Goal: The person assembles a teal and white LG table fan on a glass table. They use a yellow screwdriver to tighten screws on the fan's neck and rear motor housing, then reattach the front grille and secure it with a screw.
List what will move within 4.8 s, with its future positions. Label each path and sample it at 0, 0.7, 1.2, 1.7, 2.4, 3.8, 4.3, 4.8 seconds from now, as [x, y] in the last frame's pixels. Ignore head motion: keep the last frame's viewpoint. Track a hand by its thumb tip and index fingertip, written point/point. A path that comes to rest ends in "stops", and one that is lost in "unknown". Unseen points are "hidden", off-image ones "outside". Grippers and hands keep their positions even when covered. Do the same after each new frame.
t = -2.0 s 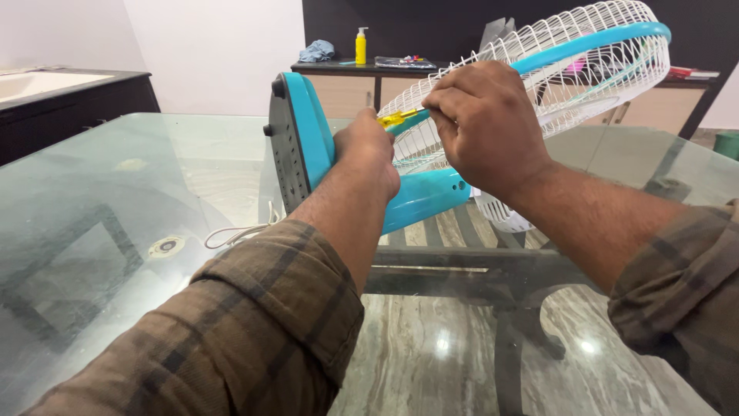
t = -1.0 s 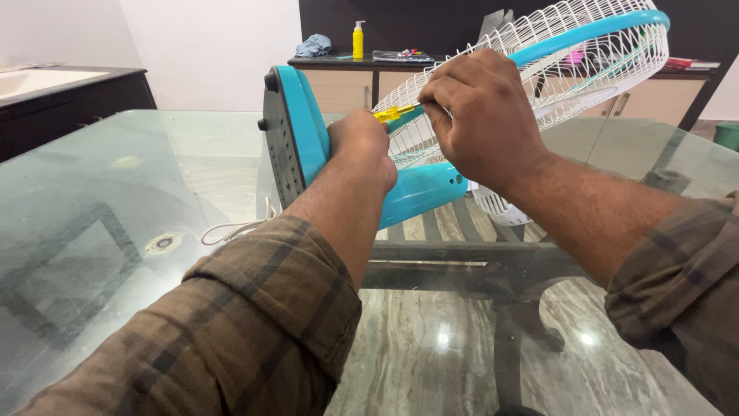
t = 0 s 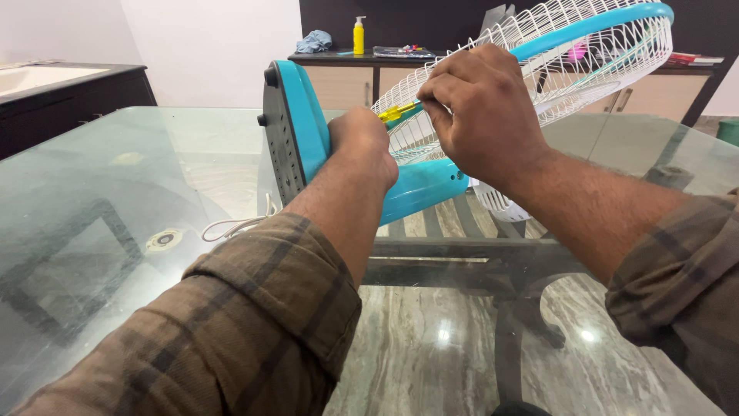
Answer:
teal and white table fan: [469, 140] [469, 139] [470, 137] [463, 134] [463, 138] [455, 131] stops
yellow screwdriver: [390, 114] [392, 117] [438, 150] [487, 186] [541, 210] [483, 267] [465, 264] [382, 260]
white wing knob with metal bolt: hidden hidden hidden hidden [642, 285] [642, 285] [553, 271] [472, 258]
left hand: [354, 100]/[371, 110] [350, 102]/[372, 114] [385, 94]/[397, 129] [433, 185]/[432, 170] [346, 200]/[281, 157] [477, 279]/[471, 271] [462, 278]/[453, 267] [372, 272]/[368, 259]
right hand: [425, 104]/[429, 94] [418, 107]/[420, 98] [436, 117]/[419, 113] [476, 184]/[499, 186] [529, 210]/[549, 200] [503, 275]/[502, 230] [602, 277]/[633, 264] [478, 253]/[478, 235]

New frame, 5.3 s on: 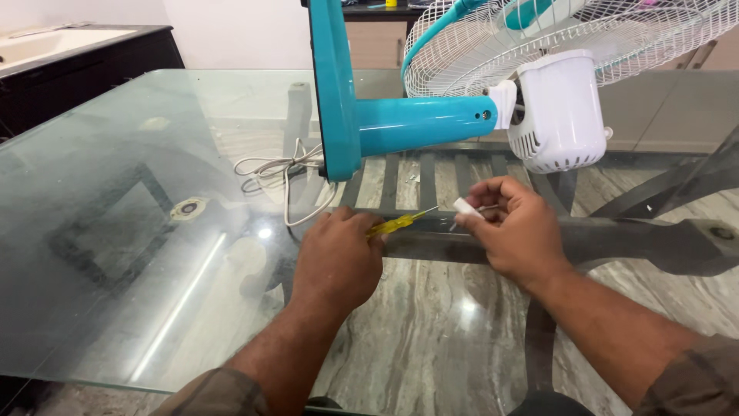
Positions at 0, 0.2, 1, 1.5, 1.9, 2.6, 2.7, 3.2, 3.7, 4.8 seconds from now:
yellow screwdriver: [397, 223] [408, 214] [406, 222] [363, 240] [363, 240] [363, 240] [363, 240] [363, 240] [363, 240] hidden
white wing knob with metal bolt: [468, 209] [485, 200] [474, 219] [461, 224] [462, 221] [457, 214] [462, 212] [452, 214] [457, 214] [469, 213]
left hand: [381, 236]/[380, 223] [384, 229]/[383, 219] [421, 242]/[407, 202] [448, 225]/[444, 222] [452, 230]/[453, 220] [450, 221]/[443, 220] [451, 220]/[443, 220] [446, 219]/[438, 216] stops
right hand: [465, 214]/[476, 191] [493, 193]/[491, 180] [484, 202]/[478, 195] [471, 206]/[459, 200] [465, 221]/[460, 209] [460, 226]/[455, 209] [461, 225]/[457, 208] [469, 208]/[454, 209] [457, 224]/[447, 219] [468, 220]/[460, 213]

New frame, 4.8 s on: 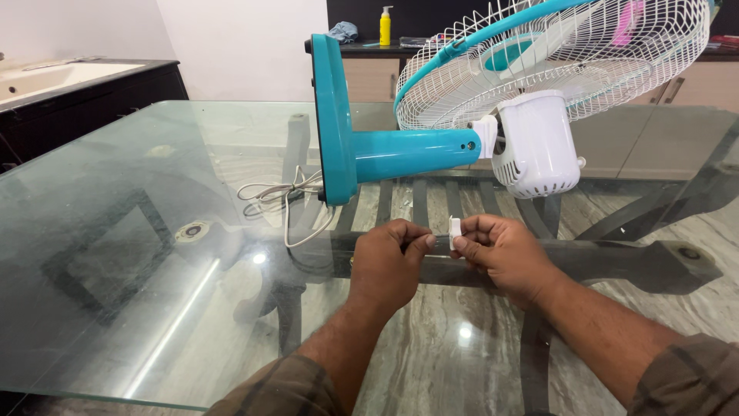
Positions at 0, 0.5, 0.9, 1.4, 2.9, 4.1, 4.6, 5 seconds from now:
yellow screwdriver: hidden [406, 239] [339, 249] [319, 254] [319, 254] [419, 286] [457, 272] [487, 239]
white wing knob with metal bolt: [455, 232] [474, 214] [472, 213] [445, 229] [458, 222] [443, 219] [424, 215] [448, 250]
left hand: [432, 238]/[429, 238] [402, 239]/[397, 219] [331, 250]/[335, 246] [440, 244]/[426, 239] [434, 231]/[438, 238] [435, 223]/[442, 222] [417, 216]/[425, 221] [448, 236]/[448, 242]
right hand: [456, 240]/[449, 234] [475, 220]/[469, 220] [475, 217]/[468, 218] [451, 241]/[441, 232] [463, 232]/[452, 221] [422, 267]/[427, 250] [454, 252]/[443, 255] [458, 235]/[449, 236]

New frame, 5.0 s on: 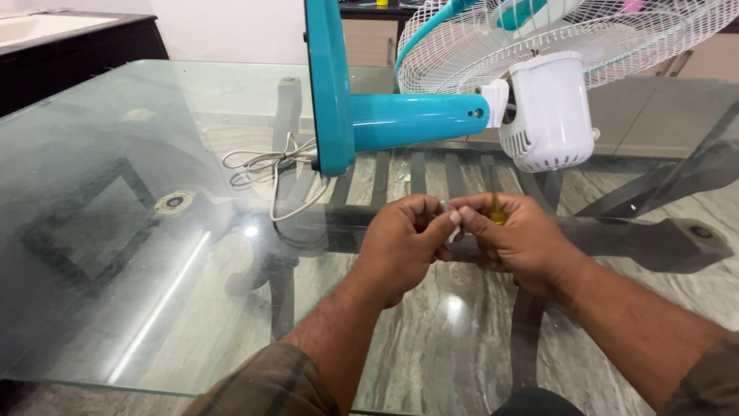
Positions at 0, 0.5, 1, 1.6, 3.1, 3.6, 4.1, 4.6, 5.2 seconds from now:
yellow screwdriver: [498, 215] [529, 204] [480, 206] [469, 200] [504, 213] [499, 227] [499, 240] [463, 208] [456, 211]
white wing knob with metal bolt: [454, 225] [448, 207] [457, 204] [454, 203] [471, 225] [464, 225] [427, 196] [443, 210] [443, 214]
left hand: [455, 211]/[454, 217] [446, 207]/[446, 204] [452, 206]/[454, 202] [462, 206]/[453, 209] [472, 235]/[471, 223] [457, 218]/[455, 209] [432, 196]/[430, 187] [441, 203]/[444, 201] [439, 202]/[447, 206]
right hand: [465, 209]/[456, 211] [499, 184]/[497, 204] [475, 195]/[462, 216] [461, 200]/[451, 220] [472, 212]/[477, 225] [474, 216]/[476, 227] [486, 192]/[467, 209] [459, 209]/[466, 216] [455, 215]/[465, 225]

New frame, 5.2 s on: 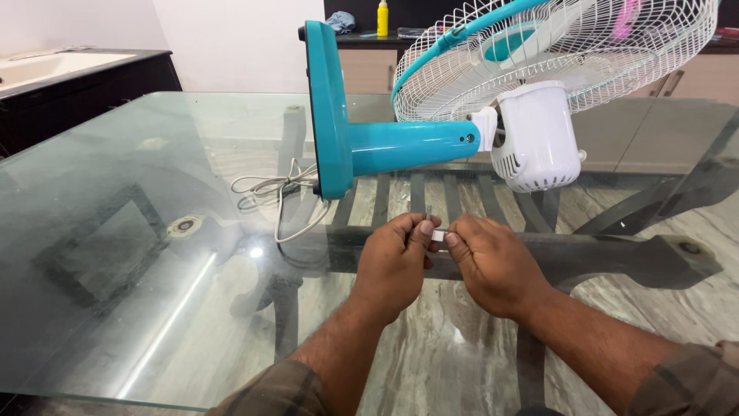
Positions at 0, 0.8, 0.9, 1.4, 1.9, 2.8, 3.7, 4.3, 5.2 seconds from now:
yellow screwdriver: [448, 231] [450, 231] hidden hidden hidden hidden [471, 244] [478, 250] hidden
left hand: [431, 223]/[440, 226] [430, 223]/[442, 229] [432, 223]/[444, 233] [442, 233]/[439, 235] [429, 224]/[427, 225] [438, 227]/[438, 234] [430, 227]/[429, 225] [433, 247]/[436, 237] [448, 246]/[443, 237]
right hand: [447, 235]/[458, 245] [450, 237]/[463, 251] [450, 239]/[465, 255] [455, 250]/[471, 271] [454, 250]/[472, 270] [454, 241]/[465, 259] [454, 240]/[469, 250] [454, 239]/[451, 233] [449, 239]/[464, 240]

